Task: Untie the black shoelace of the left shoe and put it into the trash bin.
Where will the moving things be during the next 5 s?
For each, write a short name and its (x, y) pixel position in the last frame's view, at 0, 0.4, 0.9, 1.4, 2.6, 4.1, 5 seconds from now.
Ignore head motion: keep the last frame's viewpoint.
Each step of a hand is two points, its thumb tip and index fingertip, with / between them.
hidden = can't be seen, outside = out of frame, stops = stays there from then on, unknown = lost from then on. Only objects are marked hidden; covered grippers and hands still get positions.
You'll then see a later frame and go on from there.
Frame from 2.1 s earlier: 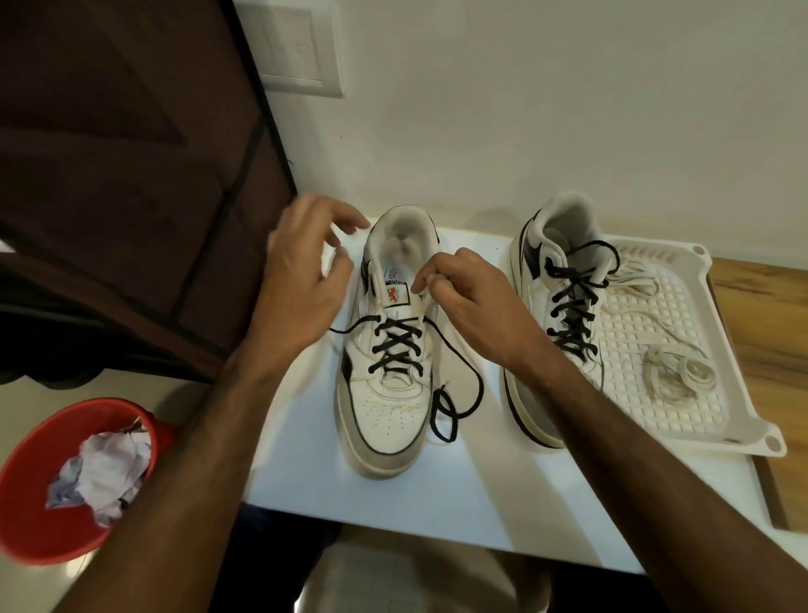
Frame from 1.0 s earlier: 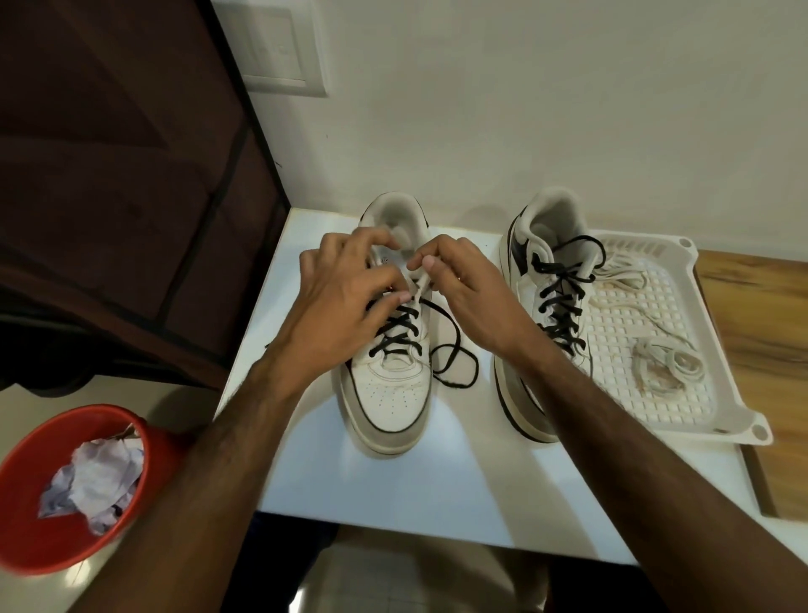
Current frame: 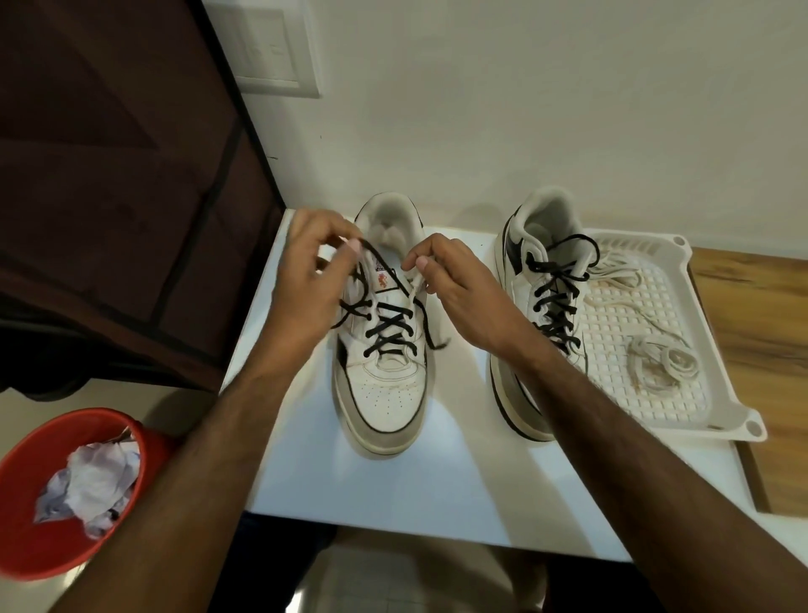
black shoelace: (390, 319) (397, 323) (372, 317) (370, 330) (374, 332) (375, 330) (384, 339)
left hand: (353, 242)/(361, 239) (407, 298)/(404, 290) (293, 225)/(306, 223) (359, 262)/(334, 313) (366, 266)/(350, 240) (365, 264)/(349, 240) (373, 299)/(382, 284)
right hand: (424, 258)/(405, 267) (423, 258)/(406, 267) (426, 257)/(407, 267) (411, 266)/(400, 267) (386, 300)/(381, 296) (378, 306)/(373, 292) (468, 335)/(435, 351)

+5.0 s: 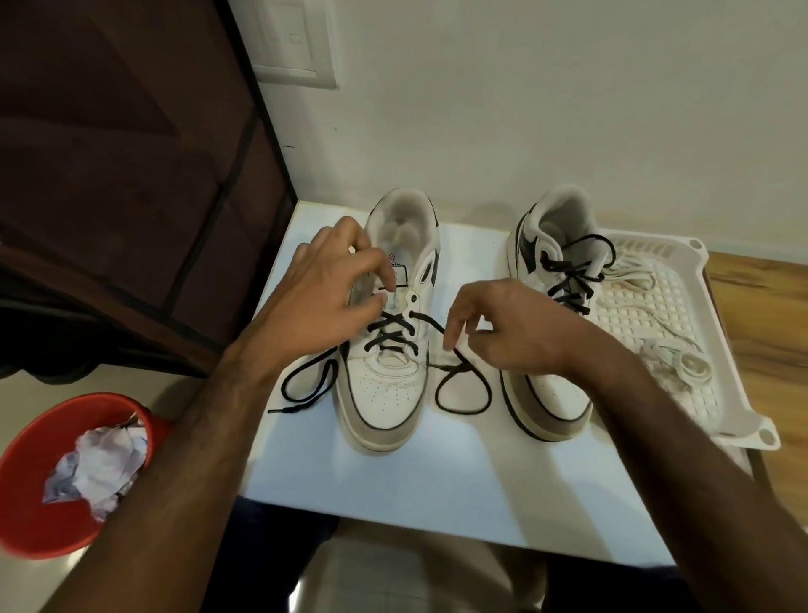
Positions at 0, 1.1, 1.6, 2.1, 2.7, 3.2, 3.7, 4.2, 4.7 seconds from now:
black shoelace: (394, 334) (396, 317) (403, 313) (411, 306) (410, 308) (403, 315) (449, 313) (451, 338) (444, 323)
white sneaker with black trim: (391, 322) (401, 300) stops
left hand: (384, 294)/(394, 279) (375, 271)/(382, 255) (378, 269)/(385, 254) (378, 270)/(388, 254) (380, 269)/(389, 254) (383, 268)/(390, 253) (378, 268)/(387, 254) (410, 305)/(405, 284) (376, 267)/(362, 272)
right hand: (479, 333)/(444, 348) (395, 284)/(396, 288) (397, 279)/(392, 262) (496, 228)/(499, 248) (440, 247)/(432, 256) (393, 285)/(390, 289) (526, 233)/(521, 250) (437, 280)/(446, 267) (443, 258)/(452, 279)

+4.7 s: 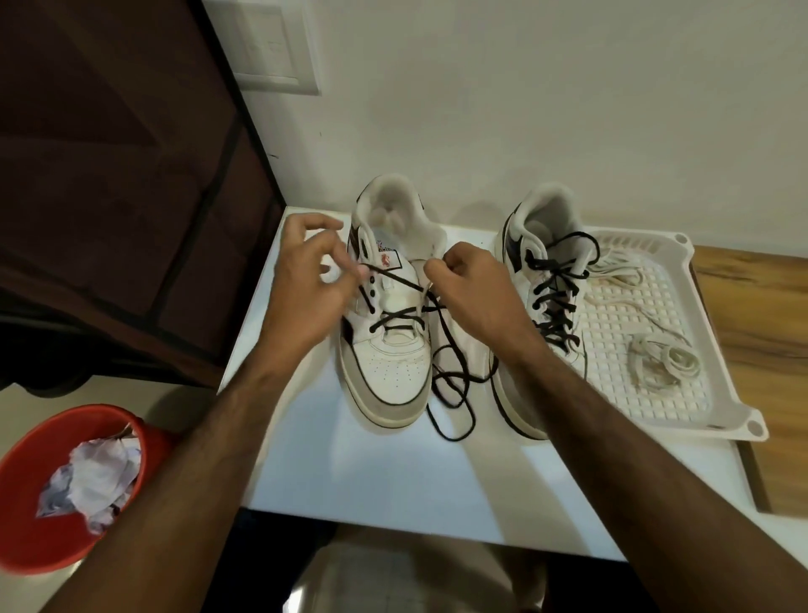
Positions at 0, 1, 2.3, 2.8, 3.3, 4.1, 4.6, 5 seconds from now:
black shoelace: (432, 324) (425, 316) (401, 327) (404, 316) (405, 316) (399, 313) (402, 313) (369, 304)
left hand: (363, 270)/(349, 276) (380, 264)/(385, 248) (400, 301)/(392, 286) (371, 290)/(364, 289) (398, 286)/(389, 287) (370, 259)/(366, 256) (391, 307)/(403, 293) (291, 225)/(289, 224)
right hand: (429, 259)/(438, 280) (428, 264)/(430, 281) (400, 285)/(412, 268) (416, 287)/(431, 274) (410, 283)/(425, 275) stops

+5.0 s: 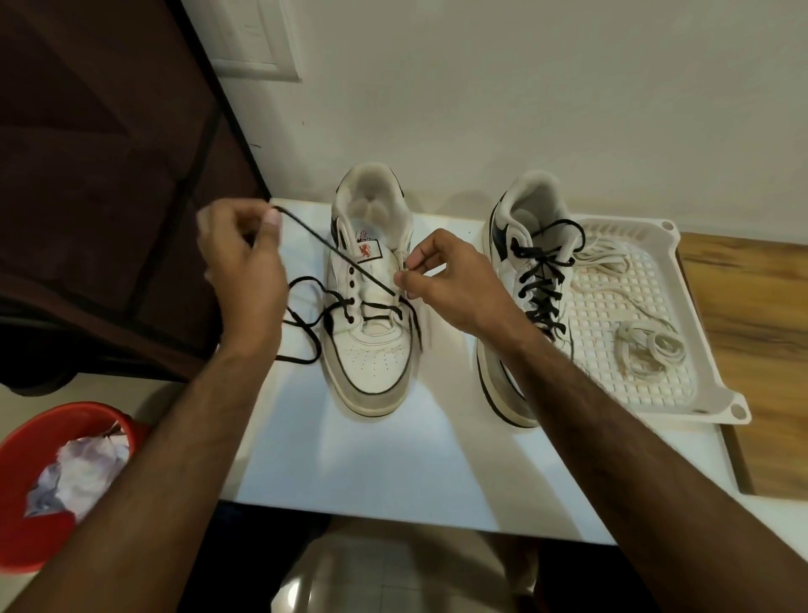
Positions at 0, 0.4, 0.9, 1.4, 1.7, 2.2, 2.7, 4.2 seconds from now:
black shoelace: (353, 296) (351, 299) (319, 309) (343, 309) stops
left hand: (271, 216)/(269, 214) (346, 244)/(356, 245) (256, 216)/(259, 226) (360, 251)/(330, 238) (351, 262)/(336, 234) stops
right hand: (395, 274)/(410, 265) (396, 272)/(410, 265) (396, 273)/(411, 266) (376, 294)/(373, 282) (372, 292)/(371, 291) (369, 284)/(370, 265) (383, 283)/(388, 283) (364, 301)/(367, 297)

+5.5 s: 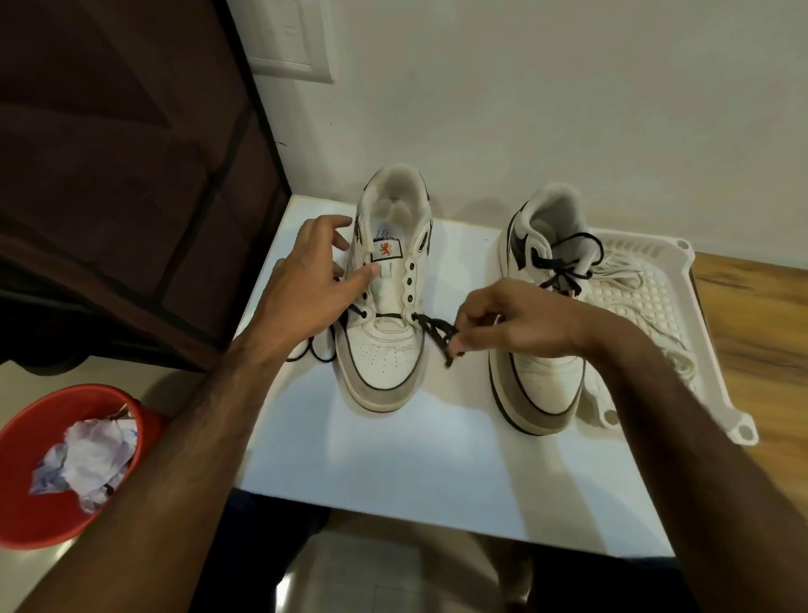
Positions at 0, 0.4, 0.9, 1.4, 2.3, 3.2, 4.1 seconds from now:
black shoelace: (427, 324) (425, 329) (418, 328) (423, 329) (375, 307) (383, 302) (389, 309)
left hand: (380, 264)/(351, 221) (397, 318)/(398, 304) (385, 315)/(383, 305) (399, 310)/(394, 300) (344, 232)/(340, 231) (378, 280)/(385, 259) (393, 320)/(393, 305)
right hand: (448, 339)/(466, 352) (416, 285)/(435, 284) (418, 290)/(427, 282) (420, 289)/(430, 281) (422, 288)/(428, 285) stops

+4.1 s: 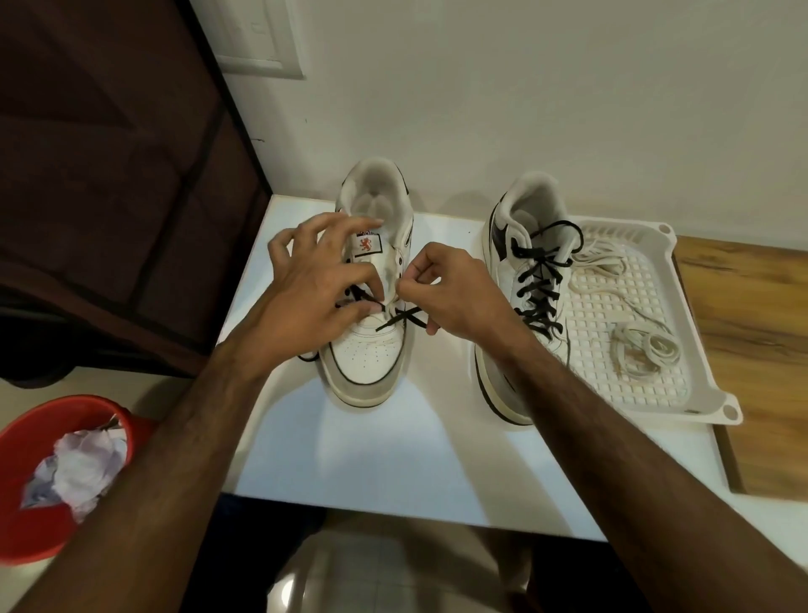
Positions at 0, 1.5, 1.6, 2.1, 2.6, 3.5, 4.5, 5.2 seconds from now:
black shoelace: (371, 306) (305, 293) (304, 297) (339, 252) (363, 281) (350, 287) (300, 301) (304, 308)
left hand: (376, 316)/(375, 302) (270, 217)/(263, 222) (289, 225)/(283, 232) (327, 181)/(349, 175) (316, 305)/(330, 281) (349, 311)/(324, 308) (318, 255)/(312, 271) (317, 248)/(312, 268)
right hand: (400, 283)/(409, 284) (399, 282)/(409, 284) (396, 282)/(406, 280) (365, 247)/(361, 278) (440, 291)/(491, 301) (371, 296)/(403, 299) (372, 297)/(402, 307) (370, 298)/(406, 307)

